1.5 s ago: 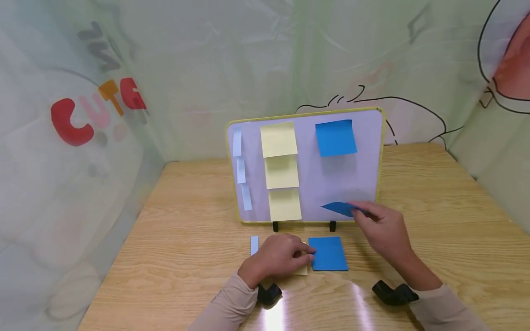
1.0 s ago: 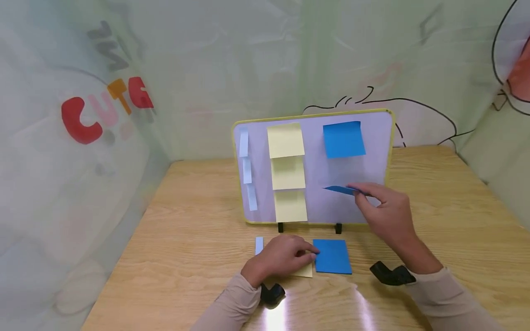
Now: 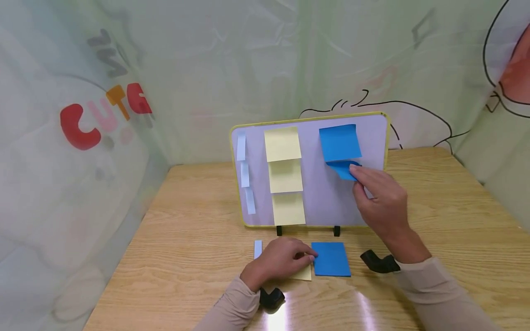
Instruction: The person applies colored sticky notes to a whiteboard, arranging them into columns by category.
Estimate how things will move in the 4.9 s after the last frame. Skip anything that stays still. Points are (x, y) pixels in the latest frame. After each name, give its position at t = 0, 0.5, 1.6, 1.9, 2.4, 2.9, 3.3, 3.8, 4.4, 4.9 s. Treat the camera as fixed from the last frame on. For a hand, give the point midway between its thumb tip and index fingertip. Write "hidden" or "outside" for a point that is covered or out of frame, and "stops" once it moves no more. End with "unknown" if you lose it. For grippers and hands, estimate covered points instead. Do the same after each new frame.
blue sticky note: (342, 169) (339, 170) (337, 174) (337, 175) (337, 176) (339, 176) (340, 176) (338, 177) (334, 180) (338, 177)
left hand: (327, 255) (327, 255) (330, 241) (333, 232) (333, 208) (343, 188) (344, 185) (340, 187) stops
right hand: (364, 174) (358, 178) (356, 184) (357, 186) (355, 188) (355, 189) (355, 189) (355, 186) (350, 181) (361, 182)

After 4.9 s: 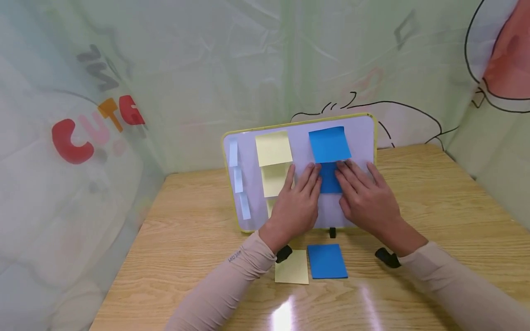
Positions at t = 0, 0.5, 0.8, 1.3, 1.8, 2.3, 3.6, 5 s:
left hand: (331, 190) (331, 189) (331, 190) (329, 190) (330, 190) (336, 213) (326, 249) (319, 255)
right hand: (352, 182) (343, 185) (345, 183) (341, 183) (361, 182) (361, 193) (332, 245) (338, 263)

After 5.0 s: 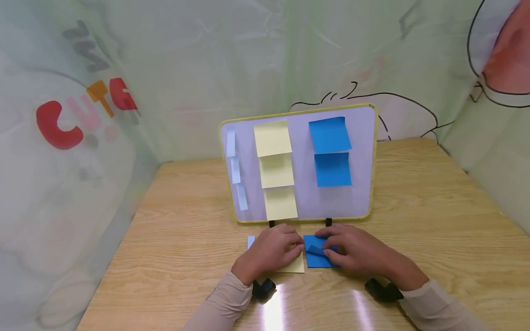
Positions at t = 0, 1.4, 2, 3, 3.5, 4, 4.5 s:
blue sticky note: (316, 246) (318, 240) (322, 234) (325, 229) (327, 227) (330, 224) (334, 214)
right hand: (335, 254) (335, 242) (339, 233) (345, 226) (348, 225) (350, 221) (357, 211)

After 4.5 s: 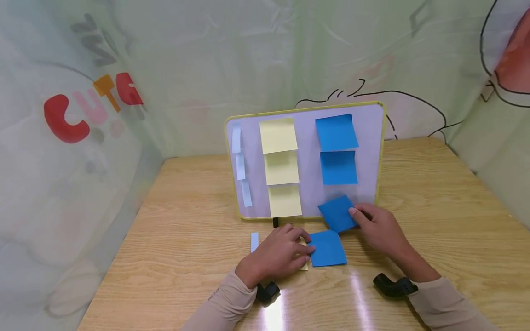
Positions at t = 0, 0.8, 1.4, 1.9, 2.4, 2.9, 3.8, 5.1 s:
blue sticky note: (339, 213) (345, 198) (342, 194) (341, 194) (341, 194) (339, 194) (338, 197) (337, 199)
left hand: (324, 254) (323, 254) (324, 253) (323, 252) (323, 252) (324, 251) (345, 218) (342, 210)
right hand: (362, 211) (369, 203) (367, 202) (363, 199) (362, 197) (361, 202) stops

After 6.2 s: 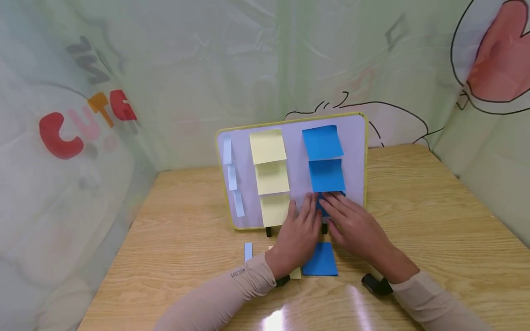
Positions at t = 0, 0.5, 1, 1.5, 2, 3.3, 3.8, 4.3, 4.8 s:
left hand: (332, 219) (330, 220) (329, 220) (329, 220) (329, 221) (327, 225) (324, 240) (269, 236) (240, 223)
right hand: (336, 212) (348, 208) (340, 208) (347, 206) (341, 209) (352, 210) (349, 214) (371, 214) (393, 203)

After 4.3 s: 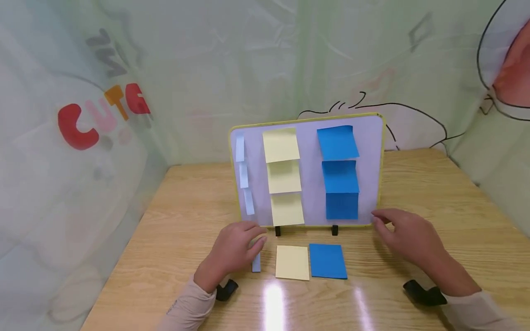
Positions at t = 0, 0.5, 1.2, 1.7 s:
left hand: (279, 236) (249, 222) (234, 200) (235, 192)
right hand: (385, 218) (409, 209) (421, 190) (416, 182)

